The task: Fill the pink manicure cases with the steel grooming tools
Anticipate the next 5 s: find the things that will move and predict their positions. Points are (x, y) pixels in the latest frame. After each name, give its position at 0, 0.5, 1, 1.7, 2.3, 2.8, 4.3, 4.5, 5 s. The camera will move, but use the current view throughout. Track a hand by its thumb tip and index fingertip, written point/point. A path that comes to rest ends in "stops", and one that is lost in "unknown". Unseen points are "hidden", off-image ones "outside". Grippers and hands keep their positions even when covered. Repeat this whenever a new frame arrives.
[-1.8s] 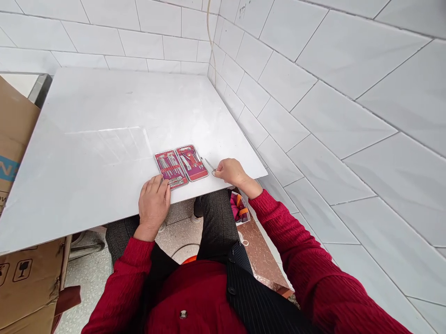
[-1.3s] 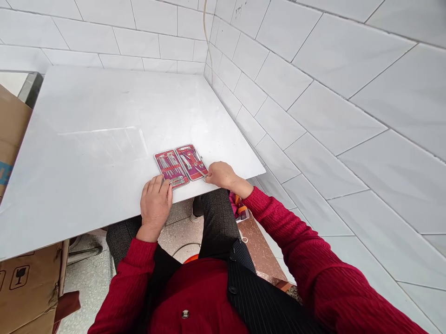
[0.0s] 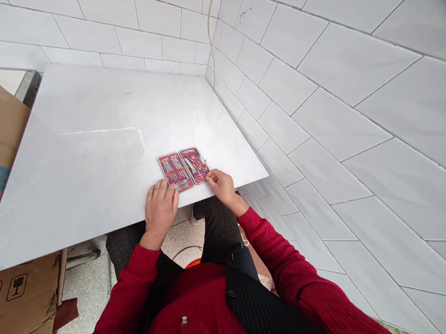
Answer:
left hand: (176, 193)/(177, 184) (176, 191)/(175, 183) (182, 194)/(181, 184) (178, 194)/(172, 184) (178, 196)/(172, 184) (177, 196)/(171, 186) (177, 200)/(172, 190) (178, 198)/(173, 189) (167, 164)/(164, 159)
right hand: (207, 178)/(205, 179) (208, 180)/(204, 181) (209, 181)/(203, 181) (209, 184)/(203, 180) (186, 187)/(181, 183) (186, 188)/(184, 185) (193, 158)/(189, 157) (194, 157)/(190, 156) (196, 155)/(189, 151)

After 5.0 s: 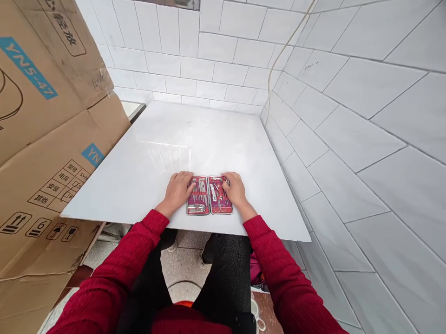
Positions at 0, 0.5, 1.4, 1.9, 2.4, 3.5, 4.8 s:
large steel nail clipper: (197, 209) (197, 209) (197, 209) (197, 209) (197, 209) (197, 209) (175, 188)
left hand: (195, 182)/(195, 177) (194, 173)/(197, 177) (196, 172)/(198, 177) (195, 173)/(197, 175) (195, 172)/(196, 176) (194, 174)/(196, 177) (168, 192)/(175, 188)
right hand: (225, 183)/(219, 176) (225, 178)/(223, 173) (228, 176)/(229, 181) (229, 175)/(229, 181) (231, 177)/(229, 178) (201, 207)/(203, 205) (175, 189)/(178, 188)

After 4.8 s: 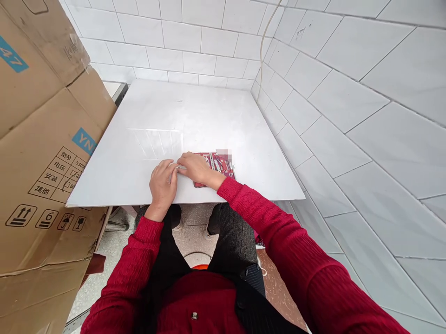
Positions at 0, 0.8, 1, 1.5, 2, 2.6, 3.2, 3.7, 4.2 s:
bunch of thin steel tools: (199, 165) (199, 165) (198, 167) (197, 165) (197, 162) (195, 156) (172, 164) stops
left hand: (174, 170)/(180, 166) (198, 188)/(200, 184) stops
right hand: (179, 168)/(182, 167) (197, 162)/(196, 160) (195, 164)/(194, 162) (195, 161)/(195, 160) (193, 157)/(196, 158) (190, 147)/(193, 150) (180, 155)/(182, 155) (201, 165)/(199, 164) (177, 161)/(177, 160)

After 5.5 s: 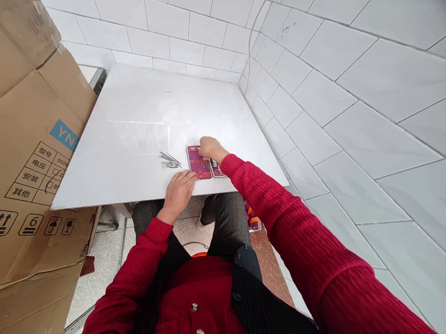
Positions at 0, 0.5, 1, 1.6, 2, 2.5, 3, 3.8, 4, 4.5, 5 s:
slim steel pick: hidden hidden hidden (203, 158) (194, 150) (176, 161) stops

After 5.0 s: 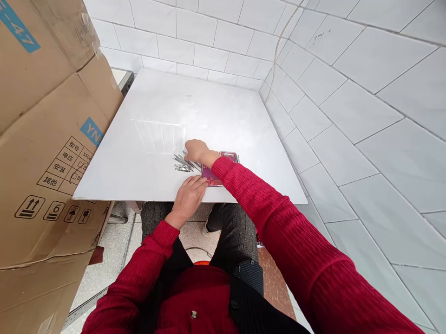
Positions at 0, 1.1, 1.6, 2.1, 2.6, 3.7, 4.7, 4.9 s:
steel cuticle nipper: hidden (232, 154) (234, 154) (241, 148) (242, 148) (242, 154) stops

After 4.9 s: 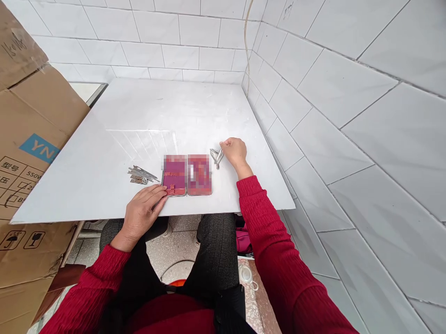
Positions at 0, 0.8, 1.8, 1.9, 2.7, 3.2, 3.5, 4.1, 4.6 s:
small steel nail clipper: (192, 173) (190, 174) hidden hidden hidden (223, 172) (223, 172) (223, 172) hidden
steel tweezers: hidden hidden (204, 172) (204, 171) (203, 170) (213, 156) (215, 159) hidden hidden
right hand: (221, 143)/(222, 149) (192, 182)/(198, 185) (206, 170)/(208, 173) (203, 169)/(206, 170) (202, 170)/(201, 172) (213, 153)/(211, 155) (215, 157)/(215, 161) (208, 156)/(208, 162) (206, 168)/(208, 174)

